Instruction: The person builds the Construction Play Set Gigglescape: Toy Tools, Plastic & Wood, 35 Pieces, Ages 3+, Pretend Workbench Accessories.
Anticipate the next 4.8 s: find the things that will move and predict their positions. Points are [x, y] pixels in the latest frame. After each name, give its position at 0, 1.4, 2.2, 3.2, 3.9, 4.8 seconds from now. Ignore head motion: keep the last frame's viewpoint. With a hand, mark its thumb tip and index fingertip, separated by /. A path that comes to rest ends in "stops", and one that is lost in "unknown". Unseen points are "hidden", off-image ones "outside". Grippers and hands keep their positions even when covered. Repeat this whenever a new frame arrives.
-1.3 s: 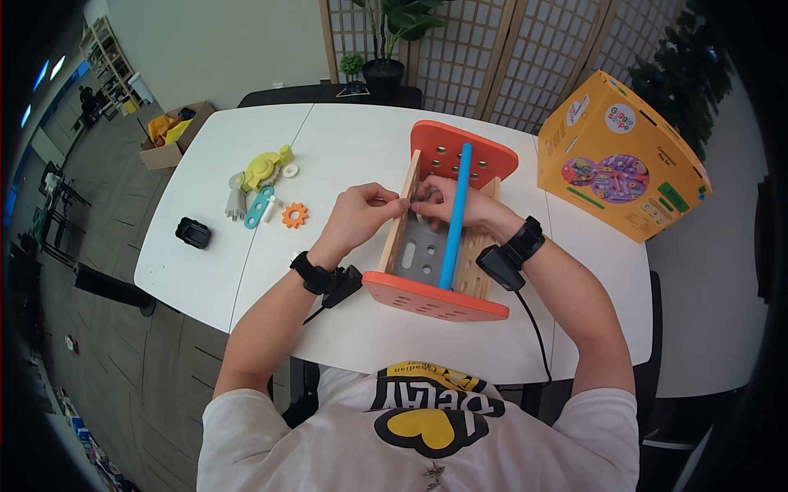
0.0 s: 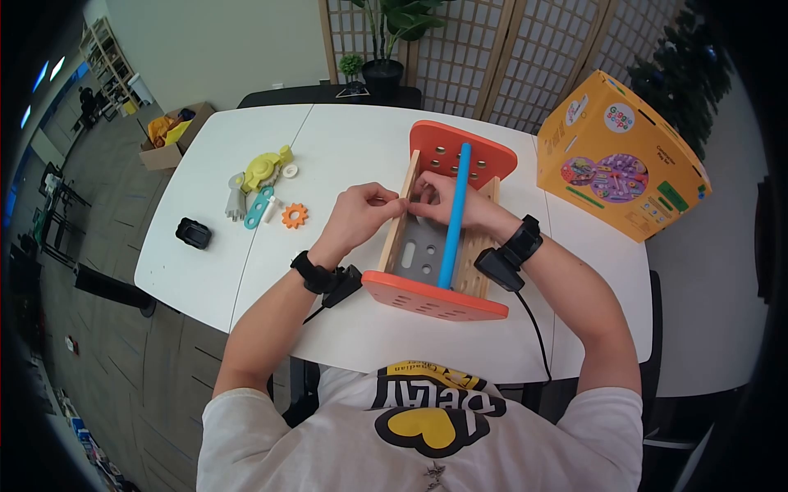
toy workbench with orange ends: [440, 228] [438, 230] [441, 227] [432, 160] [436, 167] [437, 179]
gray toy bolt: [404, 203] [463, 212] stops
left hand: [403, 205]/[395, 205] [397, 212]/[397, 206] [354, 223]/[342, 197] [321, 174]/[327, 132] [321, 215]/[348, 152] [305, 272]/[303, 255]
right hand: [411, 208]/[419, 200] [481, 172]/[480, 168] [530, 152]/[524, 159] [550, 160]/[520, 157] [506, 227]/[510, 191] [492, 272]/[509, 262]

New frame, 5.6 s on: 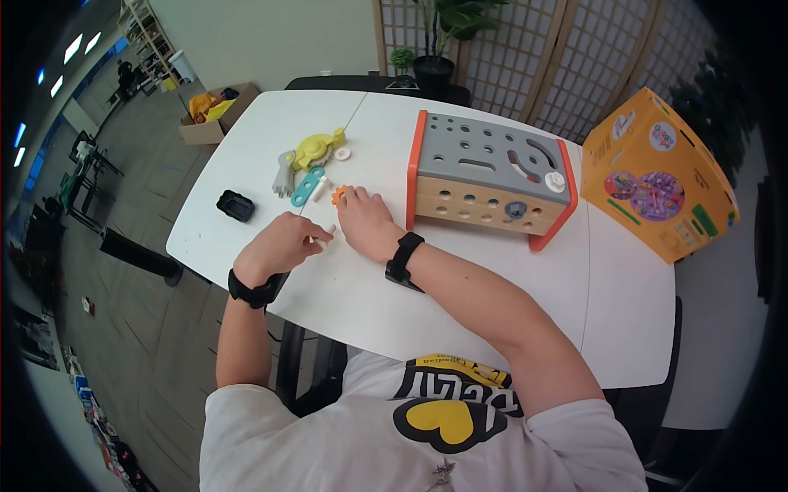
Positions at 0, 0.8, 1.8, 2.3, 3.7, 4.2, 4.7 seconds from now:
orange toy gear: [339, 194] [354, 175] [454, 220] [484, 223] [495, 209] [488, 202] [497, 220]
white toy bolt: [326, 236] [337, 197] [442, 205] [470, 213] [473, 214] [473, 211] [506, 236]
left hand: [317, 248]/[329, 238] [307, 216]/[333, 198] [427, 238]/[432, 215] [456, 239]/[465, 213] [469, 220]/[487, 174] [472, 218]/[488, 175] [321, 139]/[314, 120]
right hand: [353, 225]/[350, 204] [367, 169]/[360, 155] [455, 241]/[461, 201] [467, 238]/[476, 221] [479, 233]/[483, 209] [518, 224]/[519, 209] [550, 173]/[552, 153]

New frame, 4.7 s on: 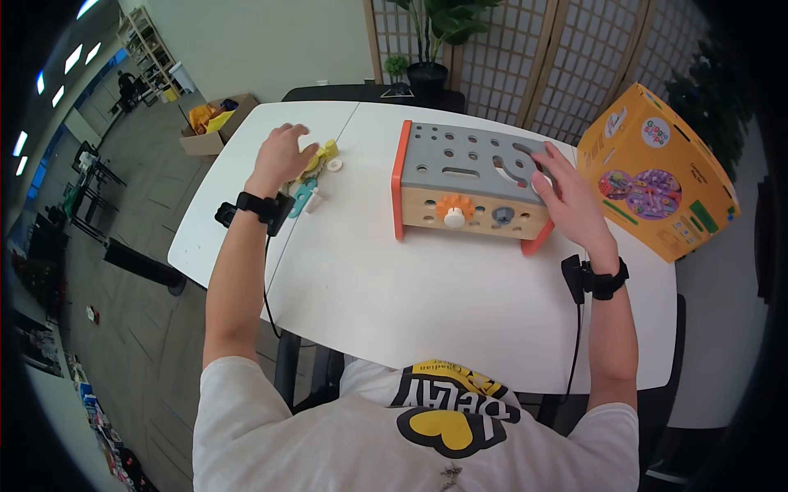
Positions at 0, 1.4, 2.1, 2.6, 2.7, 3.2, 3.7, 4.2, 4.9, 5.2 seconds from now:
toy workbench with orange ends: [475, 182] [468, 195] [464, 196] [473, 204] [472, 204] [470, 205] [475, 205] stops
white toy bolt: [313, 202] hidden hidden [316, 190] [319, 194] [364, 186] [394, 188] hidden hidden hidden
yellow and gray toy saw: [313, 162] [408, 120] [444, 141] stops
left hand: [311, 151]/[305, 133] [415, 128]/[408, 99] [378, 139]/[383, 104] [317, 204]/[319, 190] [316, 204]/[320, 190] [359, 196]/[358, 180] [402, 202]/[395, 181] [425, 258]/[404, 165] [393, 183]/[394, 172] [389, 171]/[395, 193]
right hand: [536, 176]/[539, 155] [531, 185]/[527, 162] [531, 179]/[525, 159] [544, 174]/[529, 151] [545, 175]/[530, 151] [544, 174]/[529, 152] [543, 176]/[533, 144] [552, 197]/[550, 173] [552, 185]/[541, 172] [551, 178]/[536, 172]

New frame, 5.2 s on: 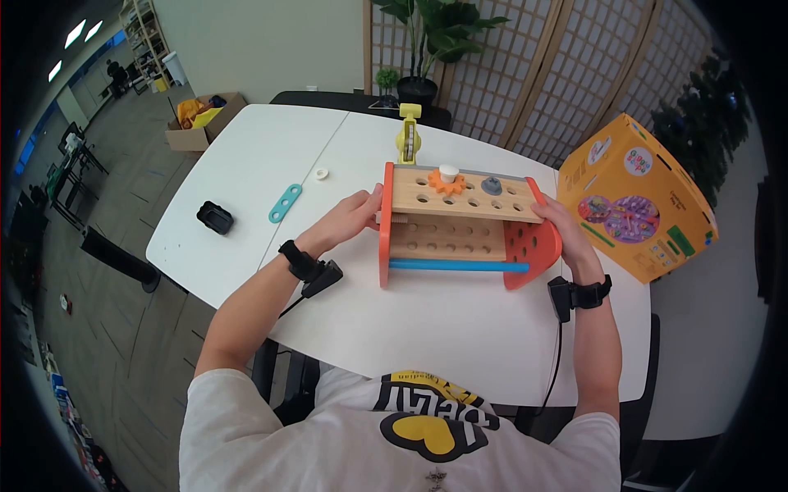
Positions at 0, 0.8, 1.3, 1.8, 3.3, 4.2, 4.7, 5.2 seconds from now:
white toy nut: [321, 173] [324, 162] [401, 175] [426, 225] [409, 225] stops
left hand: [380, 184]/[382, 207] [319, 173]/[323, 166] [392, 189]/[400, 161] [408, 212]/[414, 187] [379, 224]/[380, 220] stops
right hand: [535, 201]/[520, 194] [502, 224]/[504, 202] [435, 223]/[435, 195] [429, 230]/[429, 219] [410, 233]/[410, 228] [414, 228]/[412, 220] stops

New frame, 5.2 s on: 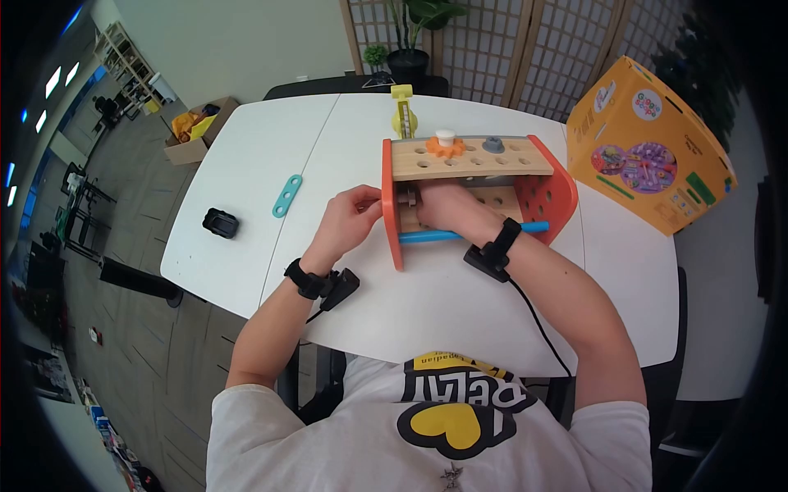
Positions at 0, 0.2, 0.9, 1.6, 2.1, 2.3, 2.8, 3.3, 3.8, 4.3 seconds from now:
right hand: [422, 201]/[414, 190] [420, 202]/[415, 196] [425, 206]/[416, 202] [420, 199]/[414, 195] [425, 210]/[416, 206] [425, 208]/[413, 196] [427, 209]/[418, 198] stops

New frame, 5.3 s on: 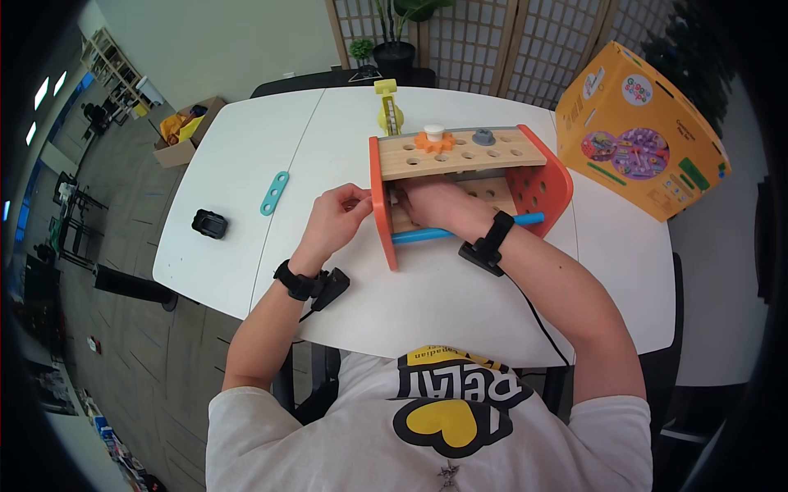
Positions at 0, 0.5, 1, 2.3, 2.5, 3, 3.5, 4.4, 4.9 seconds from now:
toy workbench with orange ends: [463, 191] [463, 191] [463, 191] [463, 191] [463, 191] [465, 191] [459, 154] [448, 149] [447, 146]
white toy bolt: [390, 198] [390, 198] [390, 198] [386, 199] [390, 200] [360, 126] stops
teal three-hole strip: [275, 193] [275, 193] [275, 193] [275, 193] [275, 193] [275, 193] [275, 193] [275, 193] [284, 180]
left hand: [370, 200]/[370, 203] [371, 200]/[369, 204] [371, 200]/[369, 204] [371, 200]/[370, 203] [370, 194]/[371, 199] [374, 153]/[382, 172] [375, 161]/[373, 125] [353, 186]/[355, 149] [282, 194]/[274, 181]
right hand: [412, 202]/[401, 194] [406, 200]/[404, 197] [404, 207]/[396, 194] [404, 200]/[397, 193] [411, 211]/[403, 201] [554, 129]/[537, 146] [543, 143]/[533, 118] [524, 185]/[528, 125] [523, 180]/[525, 123]

